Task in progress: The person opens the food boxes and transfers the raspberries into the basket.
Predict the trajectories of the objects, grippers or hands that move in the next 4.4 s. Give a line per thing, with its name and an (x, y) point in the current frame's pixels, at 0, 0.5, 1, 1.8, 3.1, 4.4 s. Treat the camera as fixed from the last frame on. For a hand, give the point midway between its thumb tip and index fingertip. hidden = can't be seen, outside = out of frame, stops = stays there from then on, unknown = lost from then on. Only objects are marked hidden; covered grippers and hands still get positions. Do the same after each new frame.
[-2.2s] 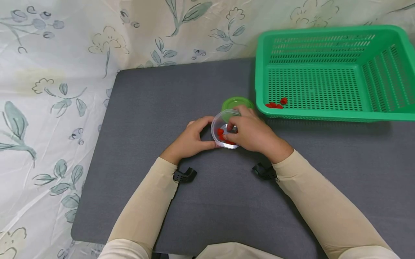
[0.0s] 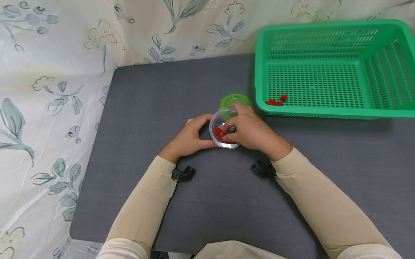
red raspberry: (220, 136) (224, 132) (224, 125) (221, 123) (220, 120) (218, 128)
right hand: (226, 138) (228, 135) (229, 129) (228, 127) (225, 124) (223, 131)

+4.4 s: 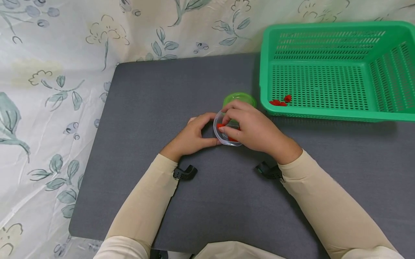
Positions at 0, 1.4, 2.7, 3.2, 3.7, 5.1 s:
red raspberry: (220, 126) (222, 127) (245, 98) (260, 87) (269, 85) (271, 84)
right hand: (226, 130) (226, 130) (249, 101) (264, 89) (273, 86) (274, 86)

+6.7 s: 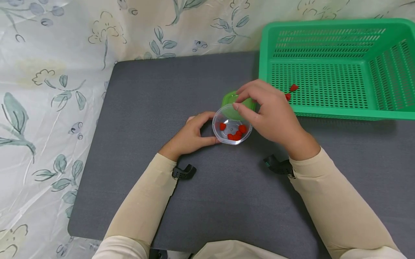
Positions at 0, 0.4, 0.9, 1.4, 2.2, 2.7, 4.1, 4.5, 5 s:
right hand: (239, 105) (229, 118) (230, 122) (231, 125) (234, 128) (233, 126) (240, 130) stops

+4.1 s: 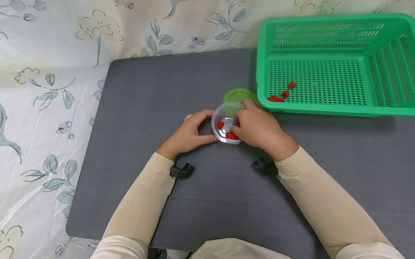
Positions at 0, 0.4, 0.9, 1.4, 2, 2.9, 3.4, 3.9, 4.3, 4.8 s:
right hand: (238, 128) (240, 128) (240, 128) (238, 127) (237, 127) (237, 127) (236, 126) (235, 123) (233, 123) (230, 122)

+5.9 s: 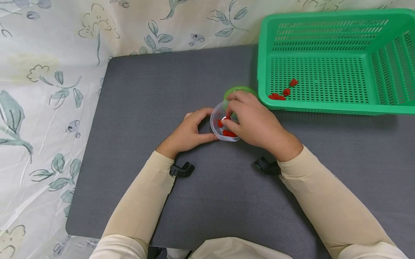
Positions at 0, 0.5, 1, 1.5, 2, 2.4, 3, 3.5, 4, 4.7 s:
red raspberry: (228, 118) (228, 119) (228, 119) (228, 117) (230, 113) (241, 94) (258, 83) (264, 81) (266, 80) (270, 81)
right hand: (229, 121) (229, 123) (230, 122) (231, 120) (231, 116) (243, 94) (262, 83) (267, 81) (269, 80) (272, 81)

